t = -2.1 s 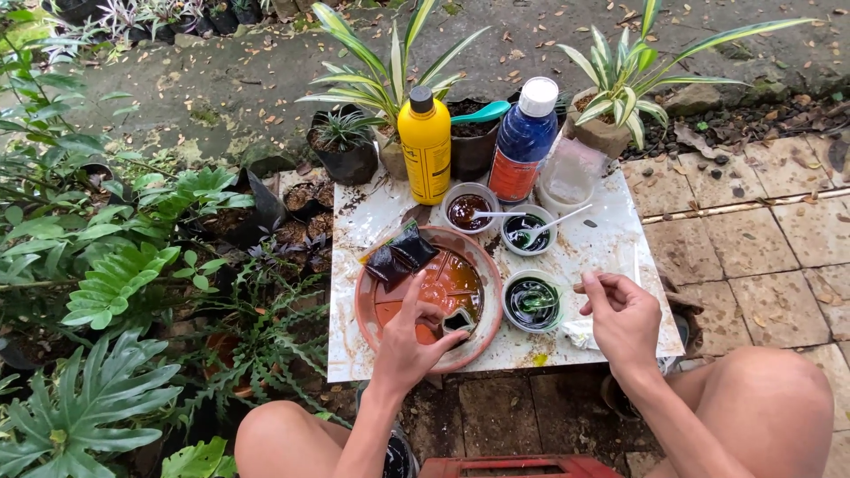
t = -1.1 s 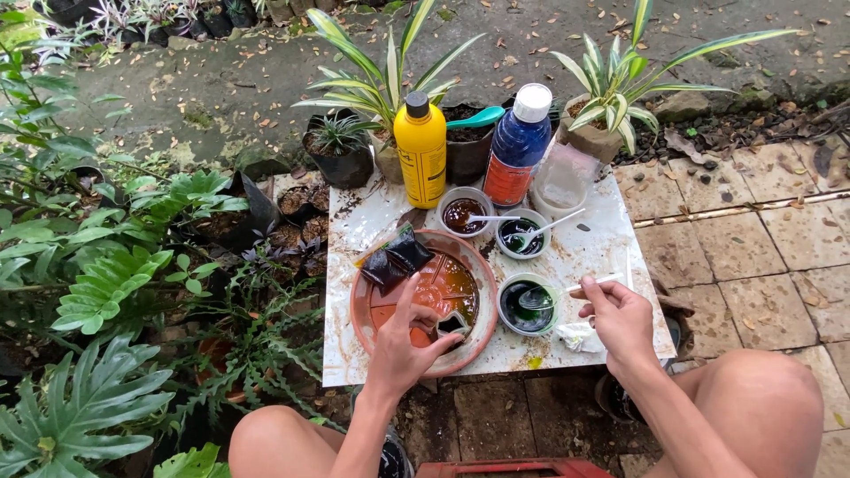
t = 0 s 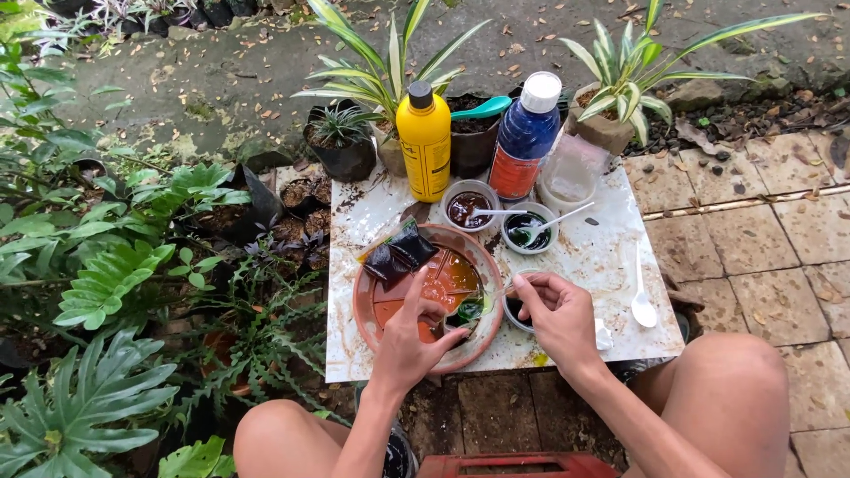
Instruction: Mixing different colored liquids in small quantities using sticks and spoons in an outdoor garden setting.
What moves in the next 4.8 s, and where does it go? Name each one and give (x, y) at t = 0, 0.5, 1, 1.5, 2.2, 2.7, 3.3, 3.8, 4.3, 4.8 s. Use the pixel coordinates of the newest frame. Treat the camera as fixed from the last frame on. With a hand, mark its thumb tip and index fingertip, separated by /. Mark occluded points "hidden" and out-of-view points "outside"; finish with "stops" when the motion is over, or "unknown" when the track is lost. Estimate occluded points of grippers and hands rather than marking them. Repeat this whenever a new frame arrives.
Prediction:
clear plastic spoon: (497, 296) (481, 318) (554, 289) (558, 293) (555, 291) (559, 293) (558, 296) (563, 293) (522, 294) (488, 306)
right hand: (515, 282)/(512, 281) (489, 332)/(481, 316) (569, 278)/(563, 278) (574, 281)/(568, 281) (574, 279)/(569, 279) (579, 276)/(576, 278) (576, 276)/(573, 282) (587, 275)/(579, 286) (543, 280)/(537, 285) (493, 313)/(488, 301)

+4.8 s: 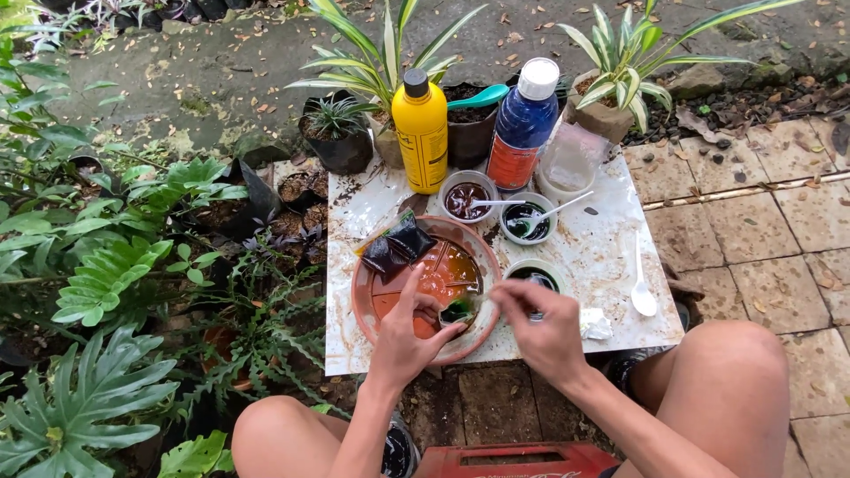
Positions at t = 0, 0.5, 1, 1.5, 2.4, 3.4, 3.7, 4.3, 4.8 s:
clear plastic spoon: (487, 296) (554, 273) (557, 290) stops
left hand: (461, 328)/(420, 264) (457, 325)/(418, 264) (460, 326)/(419, 264) (459, 325)/(420, 264) (460, 333)/(420, 264) (438, 321)/(422, 267) (439, 324)/(425, 268) (428, 325)/(417, 271) (429, 323)/(422, 273)
right hand: (492, 302)/(488, 292) (577, 259)/(573, 260) (567, 275)/(573, 276) (581, 265)/(620, 240) (467, 327)/(464, 314) (466, 313)/(460, 313) (463, 320)/(459, 316) stops

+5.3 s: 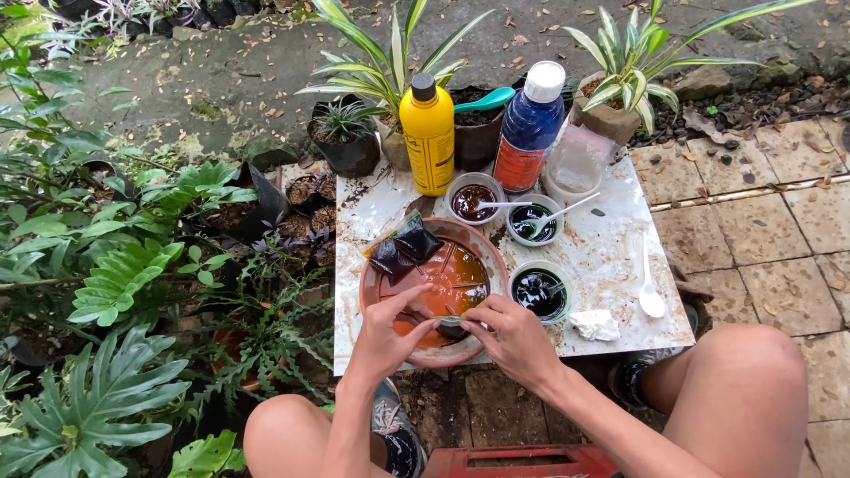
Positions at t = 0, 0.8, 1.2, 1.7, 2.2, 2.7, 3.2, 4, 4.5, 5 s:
left hand: (433, 321)/(432, 282) (438, 324)/(428, 277) (442, 330)/(437, 309) (456, 332)/(442, 311) (462, 335)/(449, 312) (457, 332)/(449, 311) (456, 334)/(448, 314) (458, 337)/(449, 318) stops
right hand: (467, 323)/(464, 320) (473, 331)/(471, 323) (474, 328)/(474, 320) (473, 327)/(472, 319) (468, 329)/(465, 317) (470, 329)/(471, 315) (589, 253)/(592, 236) (582, 252)/(605, 244) (564, 271)/(577, 253) (566, 270)/(574, 253)

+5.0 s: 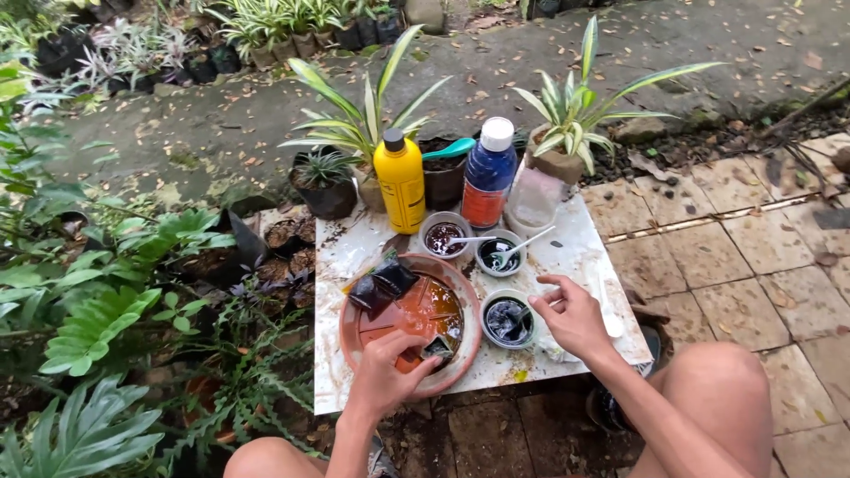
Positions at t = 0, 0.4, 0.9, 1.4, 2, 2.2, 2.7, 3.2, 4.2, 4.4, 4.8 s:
clear plastic spoon: (526, 312) (524, 309) (527, 310) (532, 315) (526, 304) (509, 304) (472, 315) (459, 331) (531, 312) stops
left hand: (441, 362)/(430, 344) (440, 361)/(431, 343) (442, 361)/(432, 341) (438, 358)/(432, 333) (439, 355)/(436, 326) (440, 355)/(437, 324) (439, 355)/(430, 306) stops
right hand: (531, 296)/(538, 281) (523, 302)/(521, 296) (533, 298)/(533, 294) (552, 286)/(548, 295) (547, 281)/(540, 290) (529, 286)/(522, 290) (494, 290)/(487, 301) (469, 325)/(463, 322) (550, 291)/(549, 298) stops

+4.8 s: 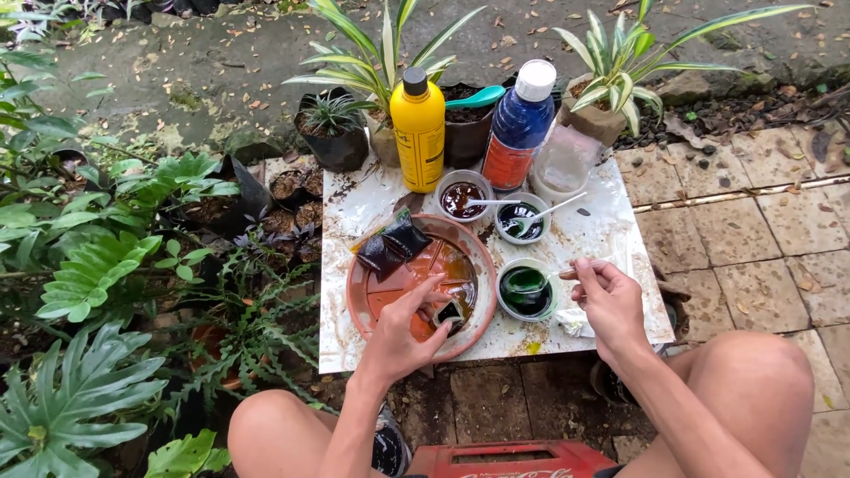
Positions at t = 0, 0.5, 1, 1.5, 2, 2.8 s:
clear plastic spoon: (554, 279) (502, 282) (474, 306) (555, 264) (549, 289) (545, 283)
right hand: (579, 260)/(570, 264) (528, 264)/(519, 268) (485, 304)/(473, 303) (576, 251)/(571, 254) (555, 277)/(558, 277) (477, 335)/(474, 315)

